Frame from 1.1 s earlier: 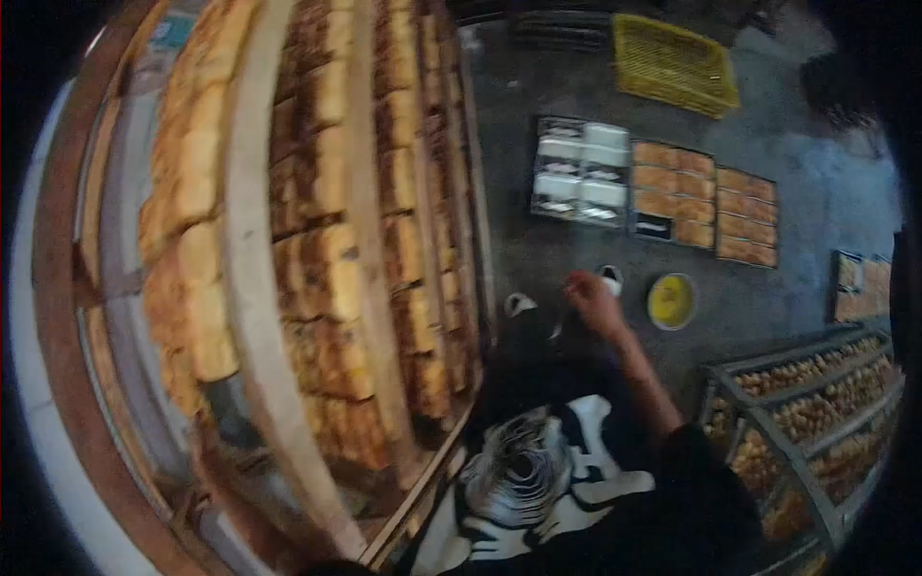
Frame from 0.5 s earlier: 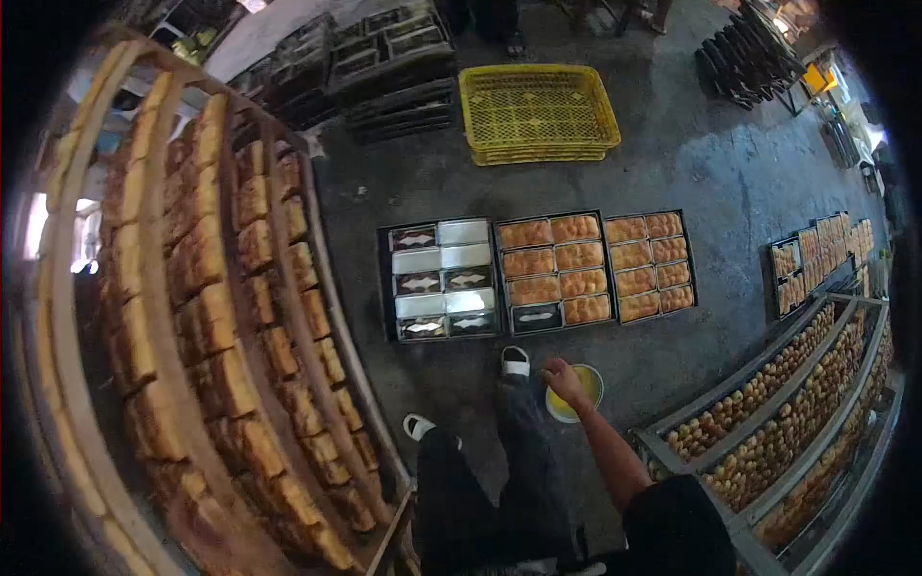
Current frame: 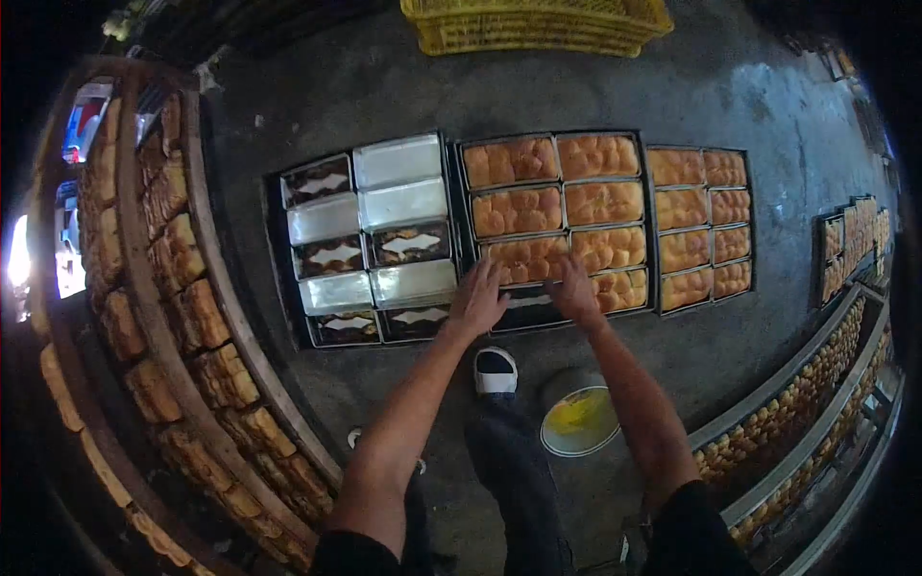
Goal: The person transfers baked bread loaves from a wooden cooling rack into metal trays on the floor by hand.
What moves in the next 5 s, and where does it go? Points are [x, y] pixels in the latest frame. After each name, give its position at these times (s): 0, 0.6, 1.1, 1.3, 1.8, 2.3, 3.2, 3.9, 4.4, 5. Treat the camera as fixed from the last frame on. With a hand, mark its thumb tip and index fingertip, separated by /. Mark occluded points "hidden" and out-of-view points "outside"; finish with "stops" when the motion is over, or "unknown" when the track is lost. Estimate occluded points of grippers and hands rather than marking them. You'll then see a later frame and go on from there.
golden baked bread loaf: [524, 261] [525, 259] [531, 262] [532, 271] [522, 310] hidden hidden hidden hidden hidden
left hand: [509, 294]/[500, 262] [514, 274]/[501, 243] [517, 281]/[512, 250] [515, 290]/[512, 256] [472, 344]/[494, 297] unknown
right hand: [546, 278]/[555, 253] [538, 260]/[543, 234] [546, 276]/[551, 250] [550, 278]/[558, 240] [572, 317]/[583, 266] unknown

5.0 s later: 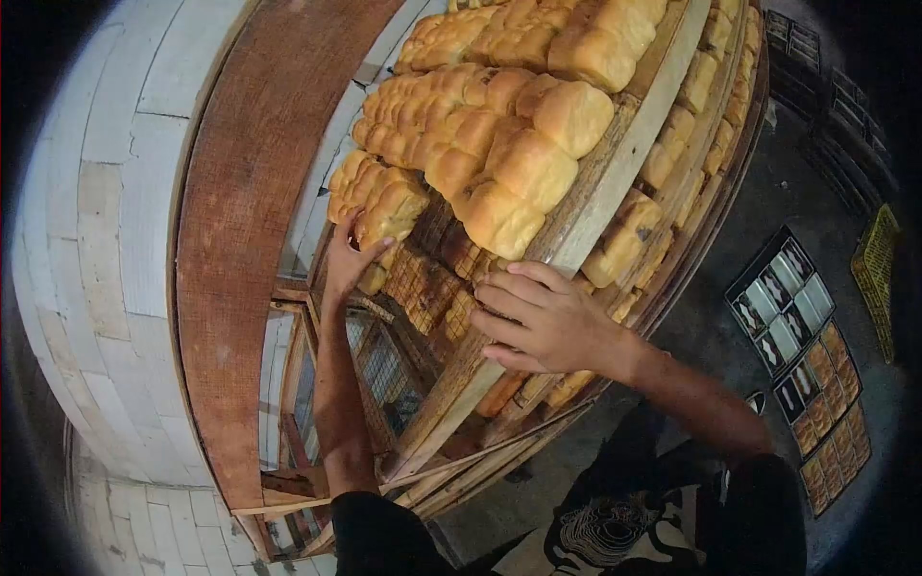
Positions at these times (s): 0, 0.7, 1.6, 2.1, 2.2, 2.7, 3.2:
golden baked bread loaf: [386, 212] [386, 246] hidden hidden hidden hidden hidden
left hand: [390, 240]/[362, 208] [403, 240]/[380, 210] [825, 390]/[827, 373] [823, 368]/[831, 356] stops
right hand: [488, 352]/[483, 318] [551, 385]/[527, 342] [781, 460]/[785, 455] [821, 384]/[827, 381] [828, 375]/[838, 369] [821, 368]/[832, 363] [818, 377]/[829, 372]

